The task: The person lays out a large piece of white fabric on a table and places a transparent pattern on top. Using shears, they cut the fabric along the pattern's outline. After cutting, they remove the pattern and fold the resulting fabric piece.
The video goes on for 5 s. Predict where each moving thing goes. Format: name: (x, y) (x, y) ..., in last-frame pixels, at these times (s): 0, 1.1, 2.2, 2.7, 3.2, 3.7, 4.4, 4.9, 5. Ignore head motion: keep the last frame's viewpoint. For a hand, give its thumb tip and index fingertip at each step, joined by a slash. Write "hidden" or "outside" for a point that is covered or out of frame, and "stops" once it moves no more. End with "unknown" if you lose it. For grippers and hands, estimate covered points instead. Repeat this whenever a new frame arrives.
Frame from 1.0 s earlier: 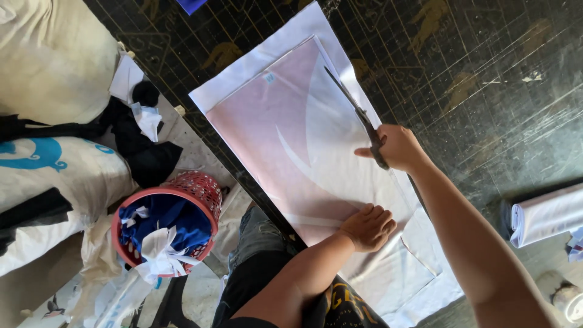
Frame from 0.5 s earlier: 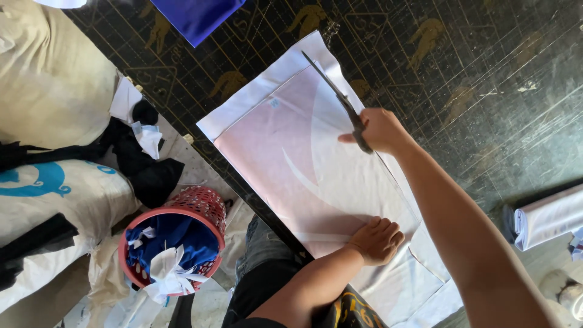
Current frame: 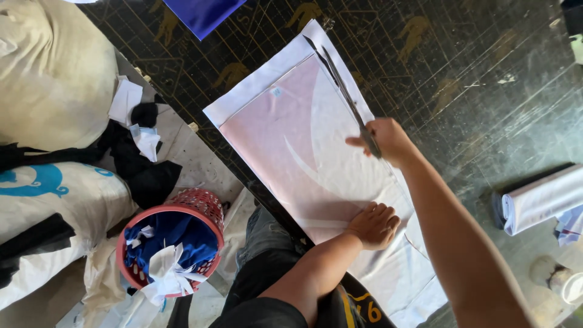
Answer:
large metal shears: (353, 109) (259, 238) (186, 150) (206, 133) (235, 109) (260, 90) (271, 90) (247, 284) (246, 310)
white fabric offcut strip: (261, 77) (270, 73) (270, 71) (269, 69) (270, 69) (271, 68) (270, 69) (312, 10) (336, 52)
left hand: (394, 229)/(390, 226) (203, 126)/(215, 107) (206, 114)/(201, 110) (204, 112)/(202, 112) (205, 110)/(204, 110) (204, 109)/(205, 109) (213, 113)/(219, 101) (307, 57)/(313, 35) (323, 62)/(340, 51)
right hand: (347, 144)/(363, 146) (249, 257)/(252, 261) (155, 143)/(163, 160) (173, 130)/(180, 147) (198, 108)/(205, 125) (227, 93)/(234, 109) (253, 87)/(248, 106) (231, 283)/(219, 286) (232, 307)/(221, 312)

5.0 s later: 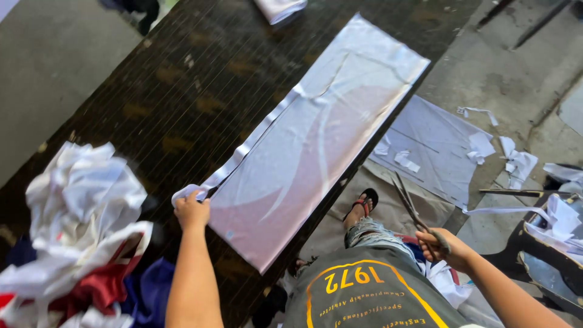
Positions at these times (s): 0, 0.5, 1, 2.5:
large metal shears: (417, 219) (505, 212) (514, 216) outside
white fabric offcut strip: (205, 185) (304, 84) (391, 28) hidden
left hand: (208, 200)/(199, 189) (300, 83)/(294, 85) (388, 22)/(385, 16) (400, 121)/(395, 119)
right hand: (415, 232)/(422, 241) (498, 220)/(506, 232) (502, 220)/(501, 230) (440, 14)/outside

